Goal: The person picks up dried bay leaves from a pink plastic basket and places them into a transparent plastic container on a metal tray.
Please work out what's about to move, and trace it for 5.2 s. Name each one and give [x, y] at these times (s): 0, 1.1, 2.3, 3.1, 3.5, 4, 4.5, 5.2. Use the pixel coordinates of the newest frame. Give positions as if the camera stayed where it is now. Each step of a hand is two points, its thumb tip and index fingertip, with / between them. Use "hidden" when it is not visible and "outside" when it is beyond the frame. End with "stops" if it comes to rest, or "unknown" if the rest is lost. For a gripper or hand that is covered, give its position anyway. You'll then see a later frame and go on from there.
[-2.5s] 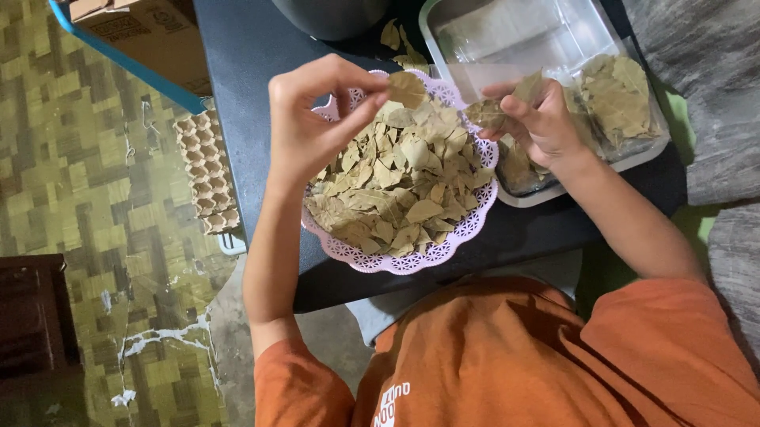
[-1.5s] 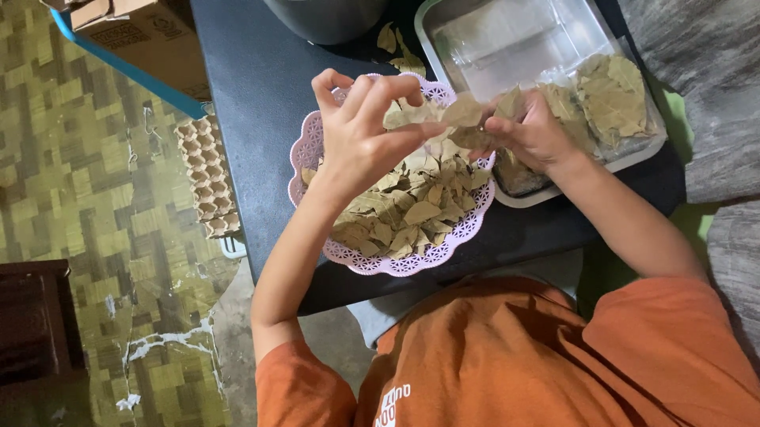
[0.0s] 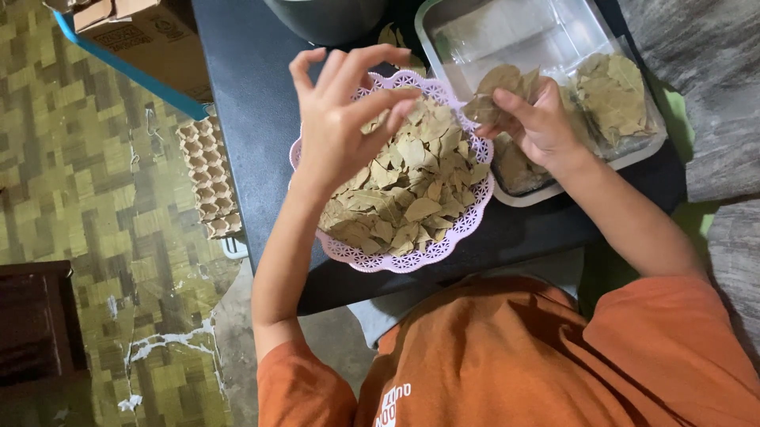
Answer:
left hand: [420, 98]/[419, 96] [385, 191]/[392, 165] [386, 219]/[397, 193] [378, 127]/[370, 96] [408, 166]/[396, 148] [344, 162]/[335, 141] [357, 168]/[357, 164] [379, 157]/[374, 148]

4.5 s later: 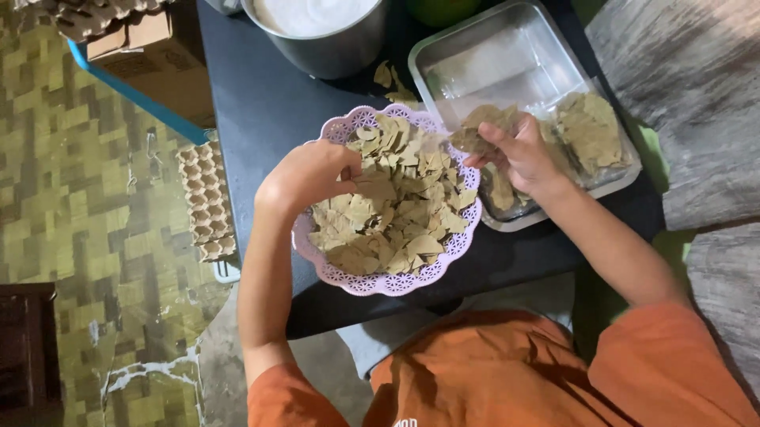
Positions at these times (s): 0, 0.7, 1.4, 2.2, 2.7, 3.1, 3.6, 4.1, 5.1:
broad notched bay leaf: hidden hidden hidden [376, 92] [393, 106] [414, 110] [439, 135] [450, 142] hidden
left hand: [351, 188]/[351, 184] [372, 178]/[367, 169] [389, 166]/[380, 169] [347, 98]/[349, 77] [364, 109]/[368, 101] [381, 117]/[386, 118] [417, 137]/[417, 133] [433, 152]/[434, 132] [397, 118]/[386, 122]
right hand: [480, 125]/[480, 138] [482, 113]/[483, 123] [481, 122]/[482, 129] [482, 120]/[478, 120] [482, 120]/[479, 126] [480, 121]/[477, 122] [478, 124]/[477, 131] [476, 125]/[478, 133] [481, 115]/[477, 126]

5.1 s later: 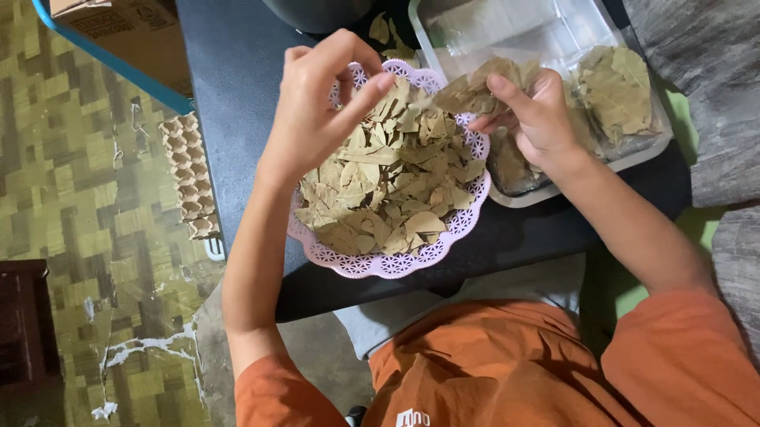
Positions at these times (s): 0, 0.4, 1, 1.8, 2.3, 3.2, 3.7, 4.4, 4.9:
clear plastic bag of bay leaves: [487, 87] [488, 84] [486, 87] [485, 84] [485, 83] [485, 92] [483, 94] [473, 103] [476, 104]
oval brown bay leaf: hidden hidden hidden [354, 46] [391, 68] [426, 75] [444, 80] [457, 95] hidden
left hand: [392, 77]/[379, 83] [338, 119]/[313, 127] [338, 119]/[330, 118] [312, 51]/[303, 67] [354, 67]/[339, 89] [384, 77]/[380, 100] [411, 81]/[401, 105] [431, 106]/[430, 99] [435, 105]/[425, 103]
right hand: [487, 81]/[482, 95] [490, 81]/[483, 91] [488, 83]/[485, 99] [489, 80]/[484, 94] [490, 79]/[482, 92] [485, 92]/[479, 99] [482, 95]/[477, 100] [475, 109]/[471, 111] [477, 110]/[472, 111]

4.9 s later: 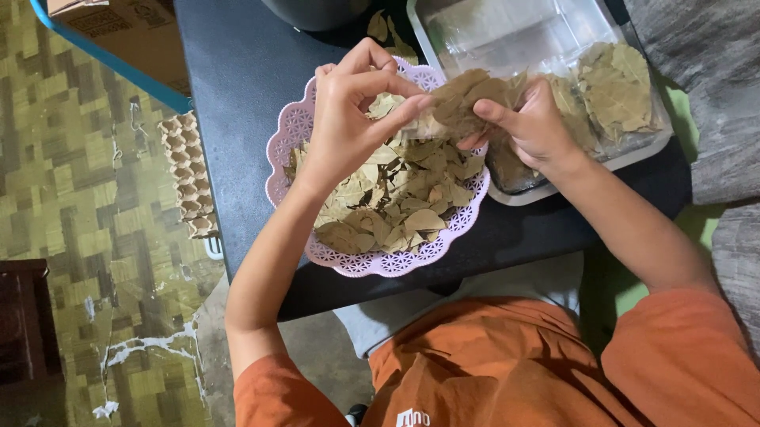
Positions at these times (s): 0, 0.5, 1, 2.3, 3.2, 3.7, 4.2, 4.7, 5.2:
clear plastic bag of bay leaves: [475, 101] [478, 93] [481, 90] [476, 97] [486, 78] [487, 77] [488, 75] [486, 77] [481, 86]
narrow dried bay leaf: hidden hidden hidden hidden hidden hidden [365, 30] [401, 79] [436, 104]
left hand: [433, 102]/[423, 101] [431, 93]/[417, 89] [438, 107]/[437, 95] [424, 92]/[422, 87] [352, 166]/[344, 152] [355, 145]/[357, 145] [329, 46]/[327, 49] [370, 74]/[371, 72] [402, 106]/[417, 91]
right hand: [475, 107]/[471, 108] [474, 100]/[472, 94] [476, 95]/[474, 88] [472, 104]/[471, 101] [486, 83]/[483, 92] [486, 84]/[483, 87] [488, 80]/[484, 76] [487, 83]/[482, 92] [482, 88]/[477, 92]

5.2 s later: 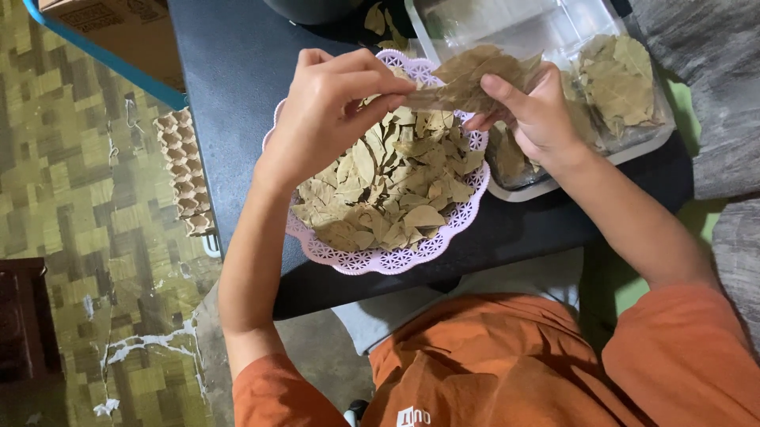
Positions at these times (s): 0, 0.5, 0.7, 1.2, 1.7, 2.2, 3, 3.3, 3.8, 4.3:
left hand: [400, 100]/[415, 85] [399, 99]/[417, 88] [400, 102]/[420, 90] [404, 101]/[421, 84] [422, 113]/[427, 103] [422, 113]/[424, 105] [364, 116]/[355, 112] [337, 131]/[339, 120] [319, 124]/[320, 106] [326, 109]/[309, 107]
right hand: [482, 82]/[476, 85] [480, 84]/[475, 89] [479, 88]/[476, 93] [477, 90]/[475, 93] [477, 88]/[475, 94] [480, 84]/[479, 89] [484, 72]/[494, 82] [485, 74]/[491, 79] [485, 74]/[484, 82] [485, 74]/[484, 82]

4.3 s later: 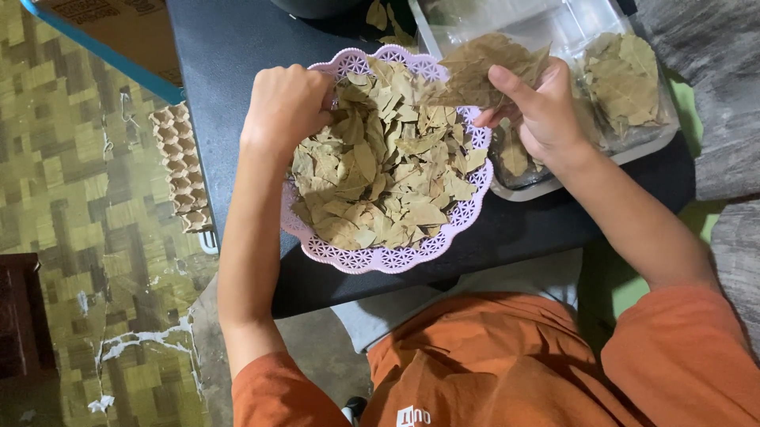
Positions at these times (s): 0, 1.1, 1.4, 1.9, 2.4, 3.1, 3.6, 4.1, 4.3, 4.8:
clear plastic bag of bay leaves: [487, 70] [486, 70] [486, 71] [485, 72] [482, 77] [479, 84] [479, 81] [480, 74] stops
small dark bay leaf: hidden [325, 123] [351, 74] [398, 70] [422, 81] [432, 93] [432, 89] hidden hidden hidden
left hand: [326, 104]/[309, 102] [317, 113]/[323, 110] [331, 58]/[329, 65] [378, 58]/[381, 62] [406, 78]/[405, 68] [421, 91]/[420, 89] [398, 63]/[402, 67] [371, 124]/[364, 120] [375, 166]/[369, 154] [379, 190]/[361, 151]
right hand: [490, 71]/[488, 78] [489, 74]/[492, 83] [490, 72]/[497, 86] [487, 74]/[492, 83] [483, 79]/[488, 90] [481, 85]/[477, 91] [481, 82]/[481, 87] [485, 76]/[484, 80] [484, 75]/[487, 83] [487, 76]/[490, 80]

